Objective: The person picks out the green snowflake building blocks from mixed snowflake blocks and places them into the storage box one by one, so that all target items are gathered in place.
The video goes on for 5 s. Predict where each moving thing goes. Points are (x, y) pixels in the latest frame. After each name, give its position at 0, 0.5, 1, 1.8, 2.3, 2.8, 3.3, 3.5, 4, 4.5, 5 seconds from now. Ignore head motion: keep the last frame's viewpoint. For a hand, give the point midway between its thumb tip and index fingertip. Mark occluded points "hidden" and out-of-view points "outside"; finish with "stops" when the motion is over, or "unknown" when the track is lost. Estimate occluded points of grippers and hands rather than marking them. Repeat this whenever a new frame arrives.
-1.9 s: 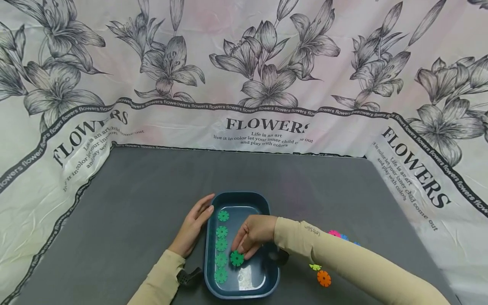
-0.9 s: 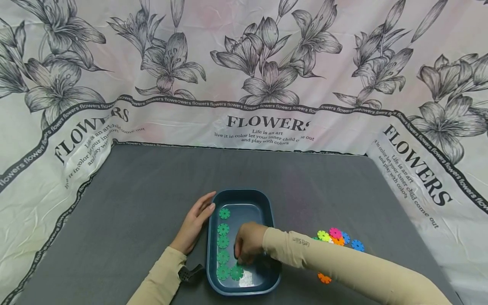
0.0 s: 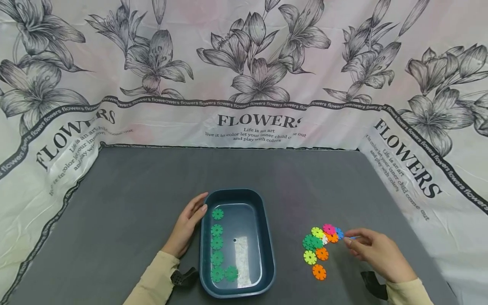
green snowflake block: (316, 242) (317, 242) (315, 242) (258, 226) (233, 247) (231, 252) (230, 256) stops
green snowflake block: (309, 241) (309, 241) (309, 241) (309, 241) (309, 241) (309, 241) (309, 241) (309, 241) (309, 241) (309, 238) (318, 233)
right hand: (341, 237) (318, 240) (321, 239) (264, 220) (237, 239) (233, 244) (236, 244) (241, 230) (302, 223) (310, 238) (317, 231)

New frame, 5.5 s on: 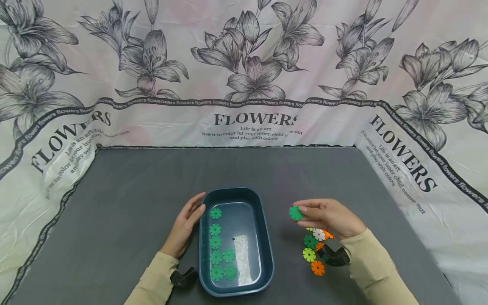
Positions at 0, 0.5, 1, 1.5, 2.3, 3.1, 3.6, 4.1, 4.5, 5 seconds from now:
green snowflake block: (296, 213) (258, 214) (232, 228) (228, 237) stops
green snowflake block: (310, 241) (310, 241) (310, 241) (310, 241) (310, 241) (310, 241) (310, 240) (303, 225) (269, 214) (236, 218)
right hand: (300, 206) (264, 208) (236, 218) (230, 228) (241, 214) (312, 238) (313, 239) (305, 220) (273, 208) (243, 212)

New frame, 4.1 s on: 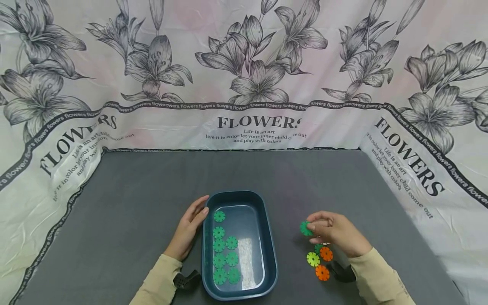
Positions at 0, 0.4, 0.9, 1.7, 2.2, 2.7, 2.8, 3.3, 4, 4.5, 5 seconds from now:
green snowflake block: (307, 228) (273, 217) (240, 220) (229, 228) stops
right hand: (309, 223) (277, 211) (246, 215) (234, 222) (235, 220) (262, 210) (277, 212) (316, 241) (320, 249) (320, 251) (320, 245)

